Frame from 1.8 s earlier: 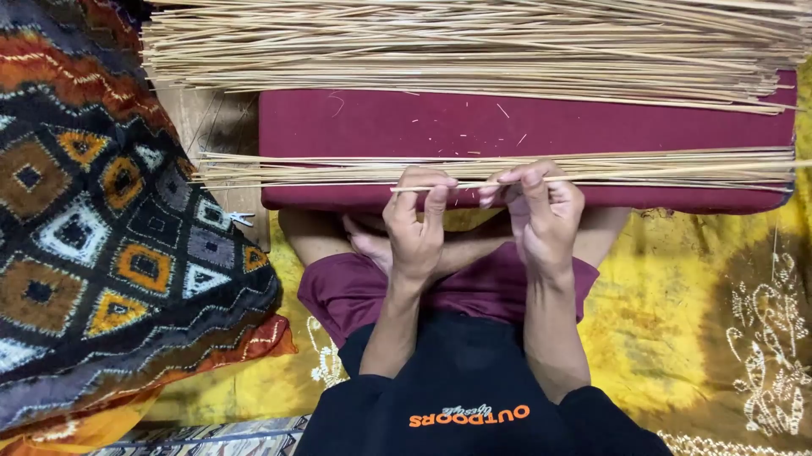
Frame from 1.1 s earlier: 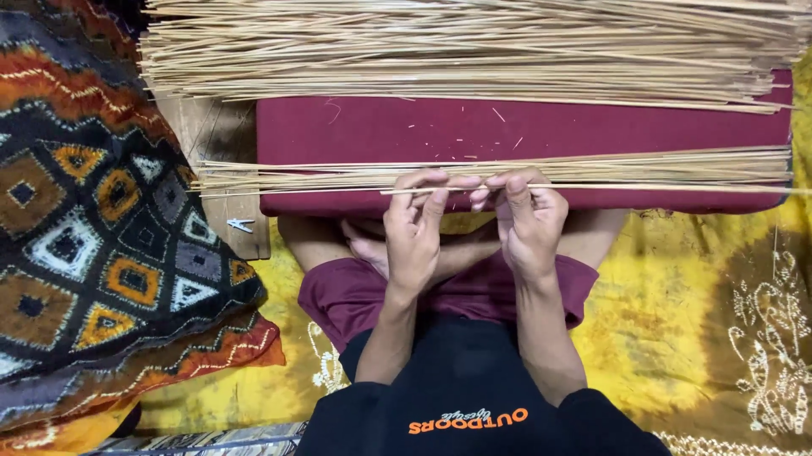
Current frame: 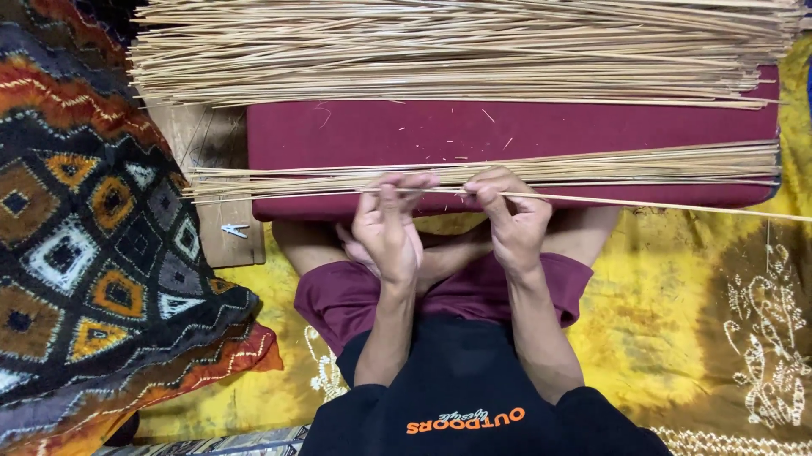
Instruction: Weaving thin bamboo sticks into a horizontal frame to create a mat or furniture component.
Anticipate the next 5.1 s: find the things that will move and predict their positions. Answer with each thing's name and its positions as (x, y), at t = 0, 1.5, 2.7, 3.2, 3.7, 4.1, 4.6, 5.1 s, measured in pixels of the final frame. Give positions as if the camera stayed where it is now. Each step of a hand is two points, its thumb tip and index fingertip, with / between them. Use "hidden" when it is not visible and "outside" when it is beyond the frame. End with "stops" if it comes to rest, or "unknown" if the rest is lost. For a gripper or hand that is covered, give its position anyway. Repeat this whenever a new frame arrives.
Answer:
thin bamboo stick: (596, 200) (568, 176) (559, 184) (551, 176) (551, 191) (550, 203) (549, 186) (562, 189)
left hand: (384, 185)/(400, 176) (432, 191)/(431, 198) (415, 186)/(392, 186) (434, 194)/(413, 203) (428, 194)/(406, 199) (415, 186)/(399, 191) (413, 184)/(396, 188) (441, 182)/(416, 188)
right hand: (478, 187)/(467, 191) (512, 179)/(485, 194) (496, 181)/(479, 184) (487, 182)/(471, 205) (469, 199)/(461, 224) (464, 198)/(458, 206) (487, 182)/(469, 187) (477, 193)/(470, 199)

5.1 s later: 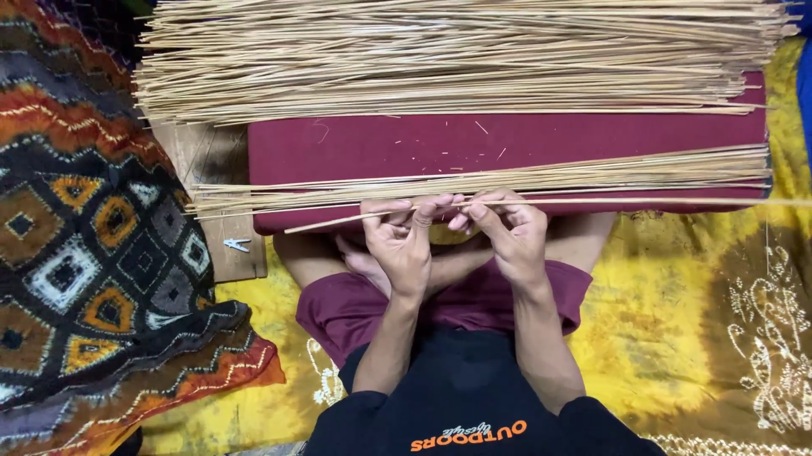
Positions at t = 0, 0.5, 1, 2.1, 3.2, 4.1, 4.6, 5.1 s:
thin bamboo stick: (553, 201) (562, 195) (558, 197) (560, 197) (569, 204) (577, 201) (573, 194) (567, 185)
left hand: (435, 197)/(411, 202) (450, 190)/(424, 197) (434, 189)/(410, 196) (445, 195)/(424, 203) (452, 200)/(426, 201) (460, 211)/(457, 210) (421, 190)/(419, 192) (409, 166)/(403, 161)
right hand: (471, 206)/(464, 212) (477, 195)/(478, 198) (460, 211)/(459, 207) (470, 195)/(476, 202) (494, 200)/(490, 200) (512, 197)/(506, 198) (536, 188)/(527, 191) (537, 175)/(530, 178)

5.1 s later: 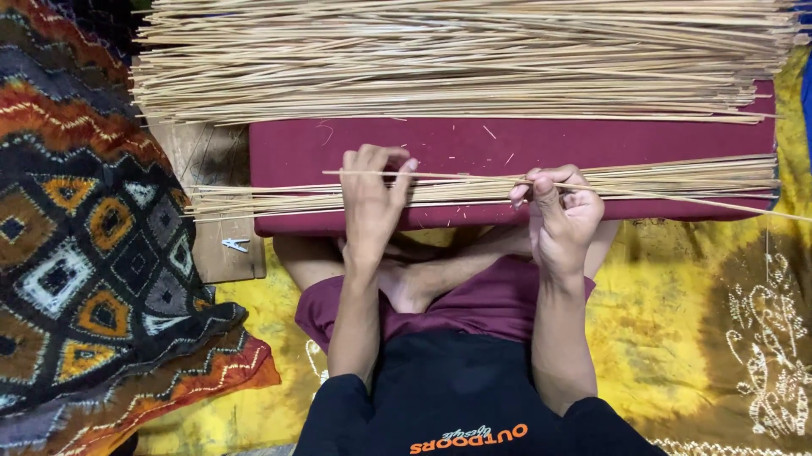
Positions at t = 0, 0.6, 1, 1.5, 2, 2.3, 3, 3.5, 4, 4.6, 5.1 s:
left hand: (412, 165)/(406, 160) (400, 173)/(399, 175) (440, 182)/(423, 180) (451, 195)/(446, 195) (390, 193)/(392, 193) (370, 190)/(392, 190) (419, 192)/(403, 185) (407, 196)/(407, 178) (397, 191)/(401, 183) (411, 191)/(410, 187) (423, 205)/(397, 185)
right hand: (542, 176)/(534, 179) (533, 169)/(524, 174) (506, 178)/(501, 183) (501, 191)/(496, 194) (550, 172)/(541, 176) (534, 177)/(524, 183) (536, 173)/(530, 176) (537, 168)/(530, 174) (552, 166)/(543, 170) (547, 170)/(541, 174) (531, 176)/(525, 179)

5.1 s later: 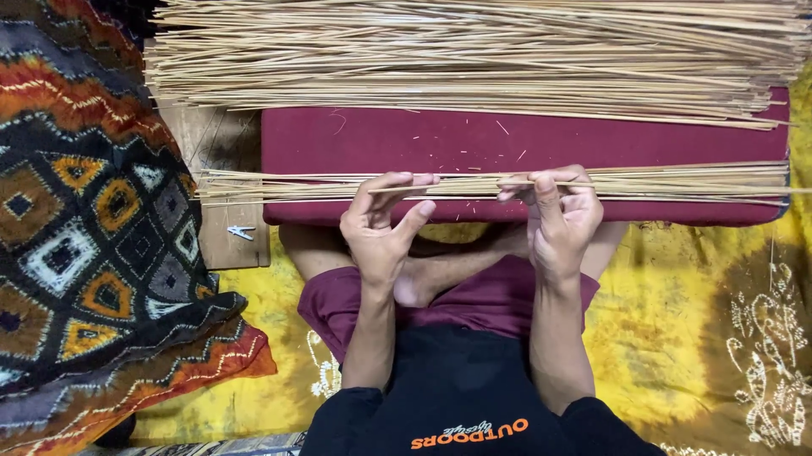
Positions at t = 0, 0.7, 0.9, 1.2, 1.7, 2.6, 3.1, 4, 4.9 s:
thin bamboo stick: (591, 185) (592, 184) (593, 182) (597, 181) (610, 190) (594, 197) (593, 190) (595, 207) (585, 208)
left hand: (436, 198)/(410, 178) (436, 196)/(408, 177) (436, 192)/(438, 196) (428, 183)/(432, 187) (448, 182)/(437, 171) (461, 196)/(442, 199) (467, 198)/(449, 201) (462, 186)/(448, 190) (438, 181)/(428, 187)
right hand: (545, 173)/(539, 176) (549, 175)/(542, 178) (551, 174)/(542, 176) (554, 172)/(545, 176) (529, 176)/(528, 182) (483, 201)/(480, 198) (489, 203)/(486, 207) (483, 196)/(485, 194) (474, 212)/(483, 191)

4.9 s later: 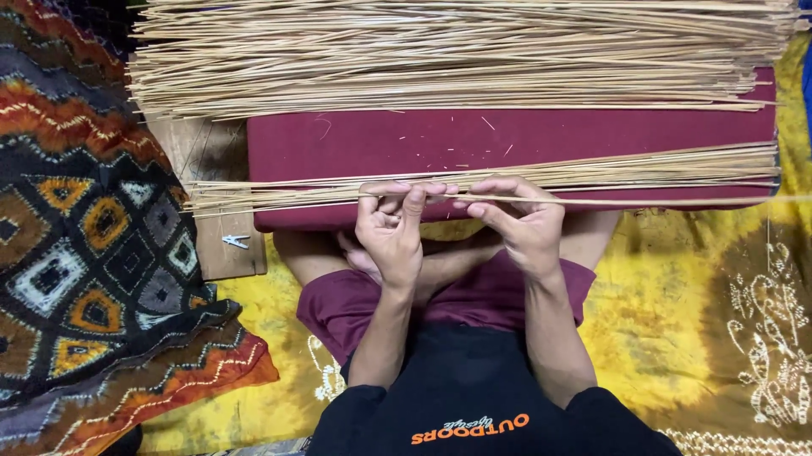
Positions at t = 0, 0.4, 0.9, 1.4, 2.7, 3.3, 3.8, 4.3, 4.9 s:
thin bamboo stick: (571, 201) (565, 185) (561, 182) (552, 185) (550, 182) (561, 193) (565, 188) stops
left hand: (422, 182)/(412, 188) (456, 192)/(440, 202) (410, 187)/(397, 194) (462, 189)/(434, 194) (432, 183)/(410, 193) (458, 195)/(417, 179) (442, 200)/(444, 202) (465, 198)/(460, 197) (443, 194)/(439, 194)
right hand: (461, 211)/(470, 189) (508, 178)/(507, 191) (466, 211)/(470, 175) (485, 190)/(469, 193) (532, 176)/(502, 175) (515, 191)/(494, 193) (530, 182)/(509, 187) (525, 189)/(502, 191) (531, 181)/(509, 187)

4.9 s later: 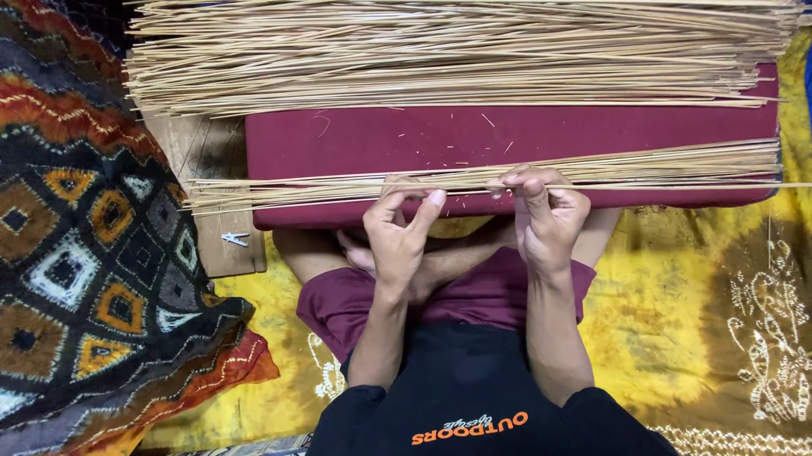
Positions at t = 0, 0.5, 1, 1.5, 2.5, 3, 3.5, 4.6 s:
thin bamboo stick: (568, 186) (566, 182) (583, 161) (571, 172) (574, 176) stops
left hand: (444, 192)/(440, 192) (419, 174)/(420, 175) (417, 150)/(414, 156) (468, 173)/(466, 166) (475, 173)/(469, 173) (471, 173)/(468, 177) (435, 168)/(441, 169) (417, 178)/(425, 173)
right hand: (533, 179)/(510, 185) (546, 175)/(524, 181) (587, 153)/(564, 156) (559, 167)/(538, 168) (554, 170)/(535, 174) (551, 172)/(529, 174) (569, 169)/(547, 175) (471, 189)/(482, 183)

